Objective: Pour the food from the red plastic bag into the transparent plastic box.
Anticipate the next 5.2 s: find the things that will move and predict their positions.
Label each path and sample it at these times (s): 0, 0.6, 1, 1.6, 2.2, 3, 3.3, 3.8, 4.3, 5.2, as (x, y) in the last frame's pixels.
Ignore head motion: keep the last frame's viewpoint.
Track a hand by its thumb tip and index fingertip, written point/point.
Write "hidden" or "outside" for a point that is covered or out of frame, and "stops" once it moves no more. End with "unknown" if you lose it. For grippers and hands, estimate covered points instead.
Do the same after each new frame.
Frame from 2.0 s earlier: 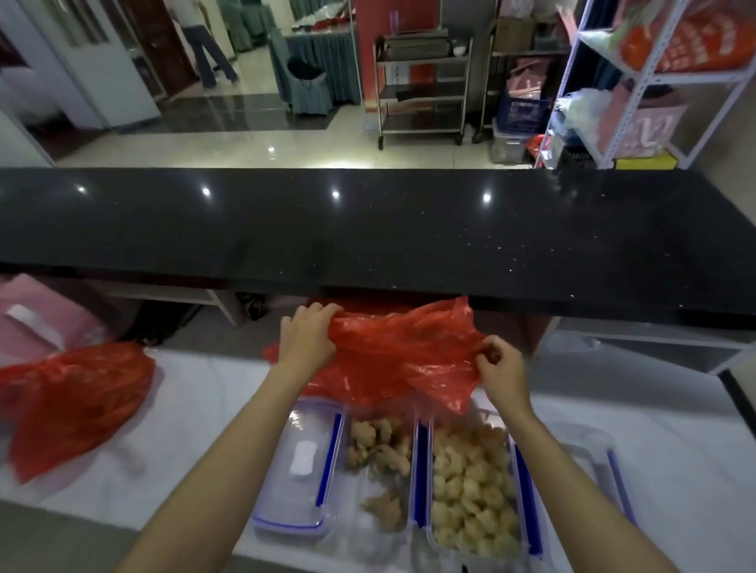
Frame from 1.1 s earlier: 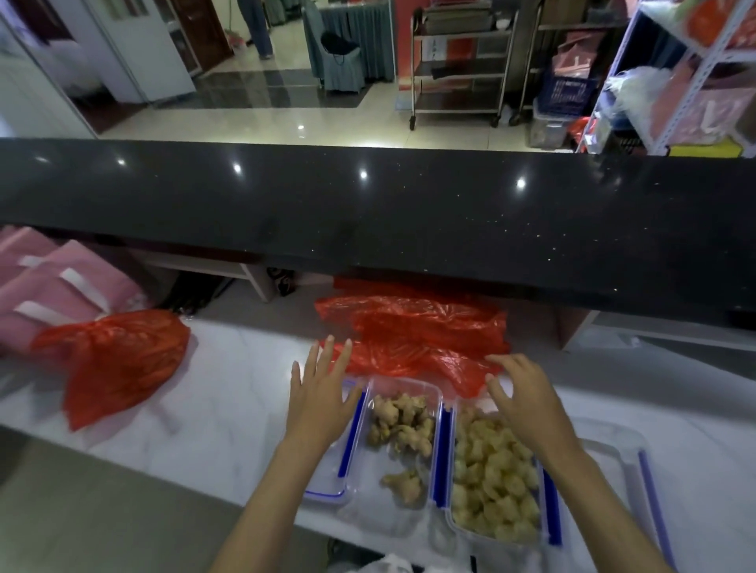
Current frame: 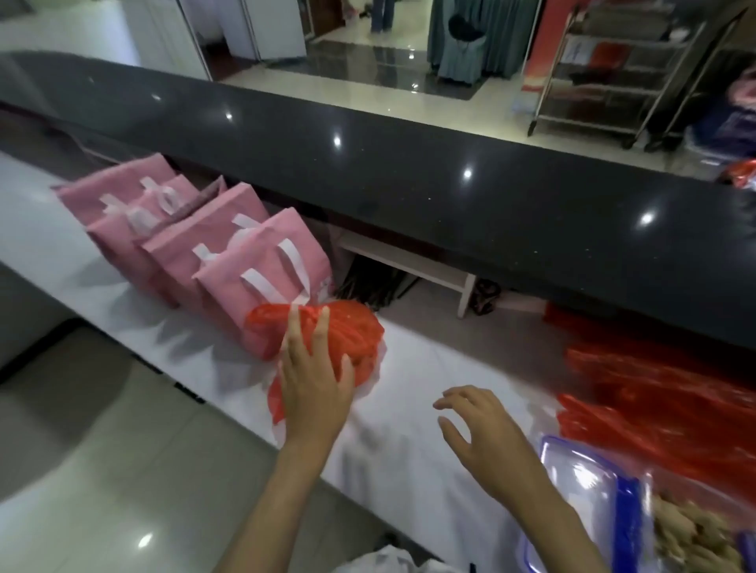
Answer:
red plastic food bag with loop handles: (337, 343) (362, 337) (429, 390) (433, 412) (432, 417) (422, 437) (438, 441) (422, 467) (425, 471) (436, 444)
left hand: (343, 357)/(322, 313) (361, 314)/(369, 299) (424, 354)/(433, 351) (433, 381)/(434, 371) (428, 397)/(425, 387) (408, 388)/(432, 383) (441, 430)/(444, 416) (436, 426)/(449, 405) (415, 451)/(451, 406) (382, 365)/(402, 378)
right hand: (443, 421)/(436, 410) (449, 372)/(441, 356) (439, 363)/(436, 337) (445, 381)/(441, 368) (447, 384)/(446, 384) (426, 443)/(441, 397) (460, 430)/(473, 383) (433, 419)/(438, 415) (455, 442)/(443, 424) (548, 419)/(518, 416)

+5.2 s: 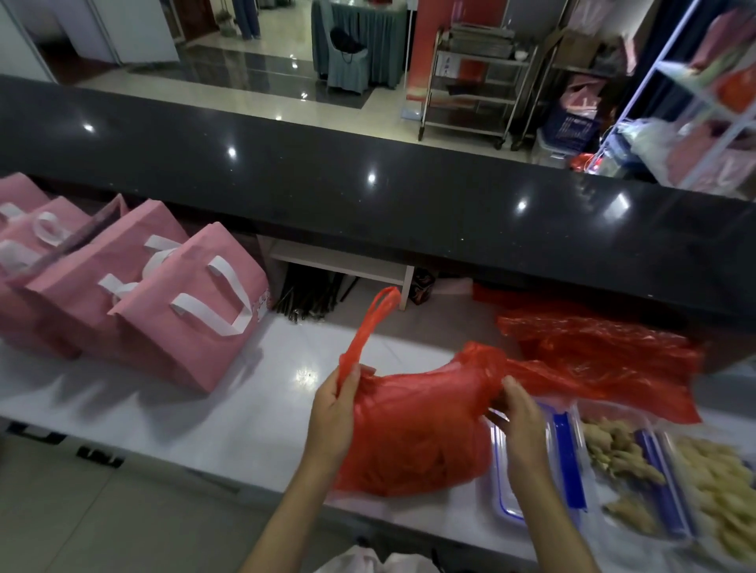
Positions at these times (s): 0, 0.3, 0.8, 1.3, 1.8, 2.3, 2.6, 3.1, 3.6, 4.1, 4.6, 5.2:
red plastic food bag with loop handles: (416, 428) (419, 444) (437, 434) (599, 483) outside outside outside outside outside outside outside outside
left hand: (356, 365)/(375, 373) (432, 418)/(416, 378) (456, 406)/(461, 401) (601, 422)/(582, 409) outside outside outside outside outside outside outside outside
right hand: (505, 379)/(480, 384) (445, 410)/(442, 406) (486, 418)/(487, 393) (652, 549)/(658, 479) outside outside outside outside outside outside outside outside

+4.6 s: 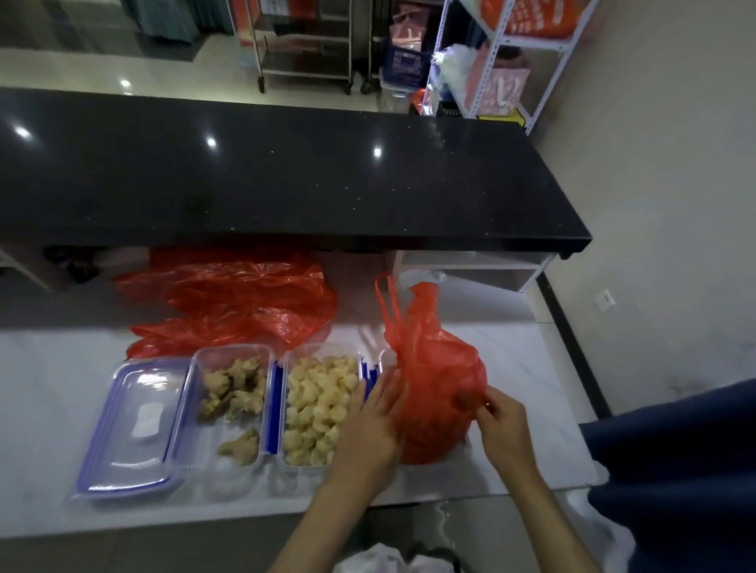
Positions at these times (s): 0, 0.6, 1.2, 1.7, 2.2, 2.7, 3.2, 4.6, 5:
red plastic food bag with loop handles: (435, 380) (424, 377) (413, 382) (432, 372) (425, 370) (430, 364) (419, 371) (437, 367) (438, 358)
left hand: (409, 414)/(417, 375) (402, 384)/(413, 370) (405, 427)/(410, 385) (379, 381)/(371, 394) (419, 431)/(407, 390) (421, 400)/(425, 393) (413, 443)/(413, 398) (432, 403)/(446, 384) (437, 383)/(461, 383)
right hand: (463, 390)/(459, 403) (459, 407)/(451, 408) (445, 428)/(452, 415) (473, 368)/(479, 410) (471, 384)/(455, 384) (458, 404)/(452, 405) (426, 432)/(439, 394) (460, 388)/(455, 382) (482, 357)/(470, 355)

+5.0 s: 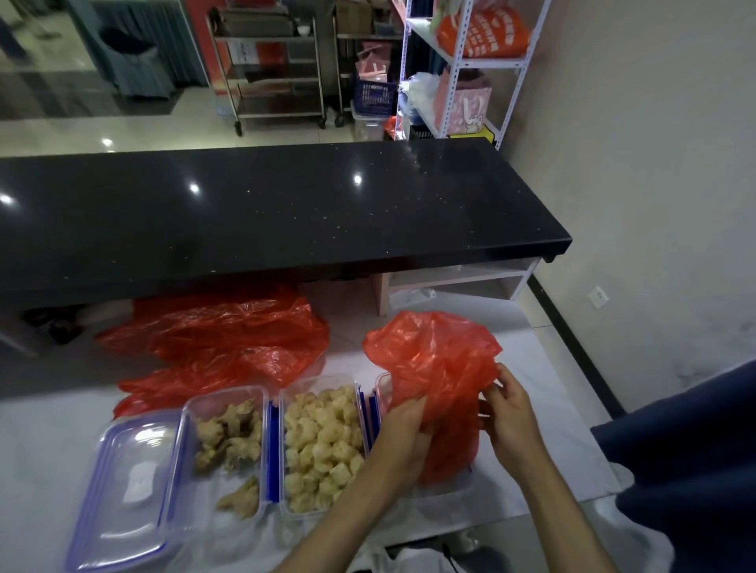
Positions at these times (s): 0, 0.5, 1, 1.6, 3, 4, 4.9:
red plastic food bag with loop handles: (435, 378) (437, 392) (435, 379) (441, 394) (424, 355) (372, 339) (353, 359)
left hand: (437, 404)/(461, 402) (453, 455)/(446, 407) (432, 405)/(448, 394) (421, 441)/(435, 415) (417, 391)/(419, 371) (339, 359)/(342, 336) (339, 368)/(309, 365)
right hand: (479, 372)/(467, 371) (445, 445)/(454, 413) (457, 390)/(444, 394) (456, 436)/(451, 422) (454, 385)/(456, 391) (448, 355)/(459, 333) (361, 449)/(359, 434)

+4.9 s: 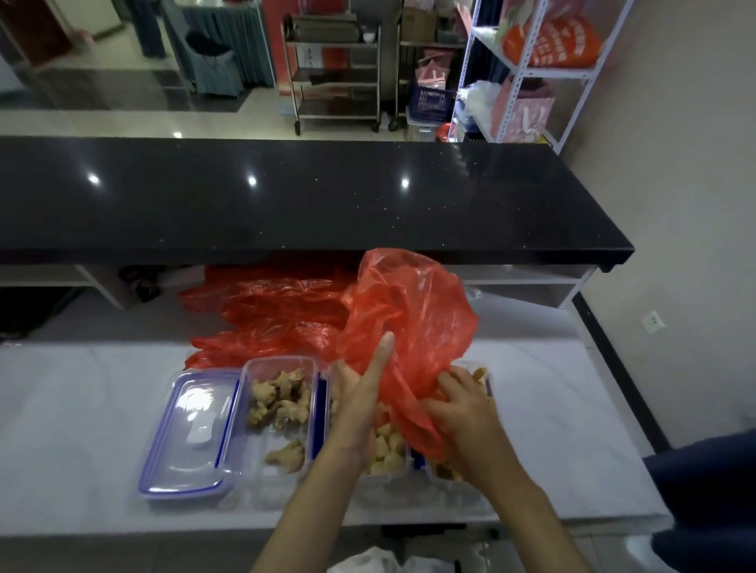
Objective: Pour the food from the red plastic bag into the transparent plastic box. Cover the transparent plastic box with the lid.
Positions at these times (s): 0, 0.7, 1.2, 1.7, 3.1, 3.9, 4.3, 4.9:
red plastic food bag with loop handles: (408, 337) (406, 466) (315, 483) (289, 317) (269, 317) stops
clear lid with blue rim: (194, 431) (194, 431) (194, 431) (194, 431) (194, 431) (161, 429) (107, 393) (263, 410)
left hand: (400, 337)/(366, 337) (356, 503)/(347, 417) (216, 528)/(238, 422) (229, 350)/(255, 303) (185, 414)/(181, 373) (124, 427)/(122, 424) (114, 393)/(102, 379) (233, 405)/(237, 384)
right hand: (409, 420)/(407, 407) (479, 417)/(480, 385) (389, 418)/(402, 423) (380, 314)/(356, 303) (291, 382)/(292, 352) (274, 428)/(281, 395) (121, 415)/(156, 390) (291, 397)/(300, 369)

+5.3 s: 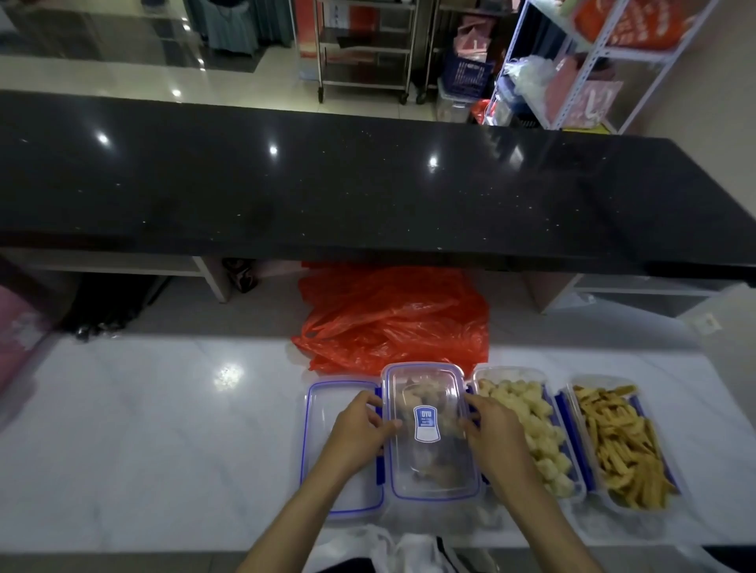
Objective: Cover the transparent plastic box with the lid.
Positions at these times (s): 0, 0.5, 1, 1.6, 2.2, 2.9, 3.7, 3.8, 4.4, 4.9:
clear lid with blue rim: (429, 429) (405, 430) (395, 435) (394, 438) (393, 441) (394, 392) stops
clear lid with blue rim: (341, 445) (341, 445) (341, 445) (341, 445) (341, 445) (305, 456) (442, 417) (496, 433) (580, 442) (598, 432)
clear plastic box of ginger: (430, 441) (407, 444) (396, 447) (396, 450) (396, 453) (395, 403) stops
left hand: (399, 420)/(383, 407) (380, 426)/(360, 393) (373, 429)/(355, 381) (366, 422)/(340, 436) (363, 424)/(346, 439) (265, 438)/(265, 422) (460, 454)/(467, 434) (457, 436)/(464, 414) (517, 446)/(509, 400) (500, 424)/(516, 384)
right hand: (466, 422)/(450, 405) (439, 427)/(435, 394) (423, 425)/(438, 387) (428, 427)/(435, 423) (428, 426)/(429, 419) (421, 449)/(416, 419) (464, 405)/(455, 383) (509, 414)/(509, 391) (559, 433)/(565, 397) (567, 426)/(557, 390)

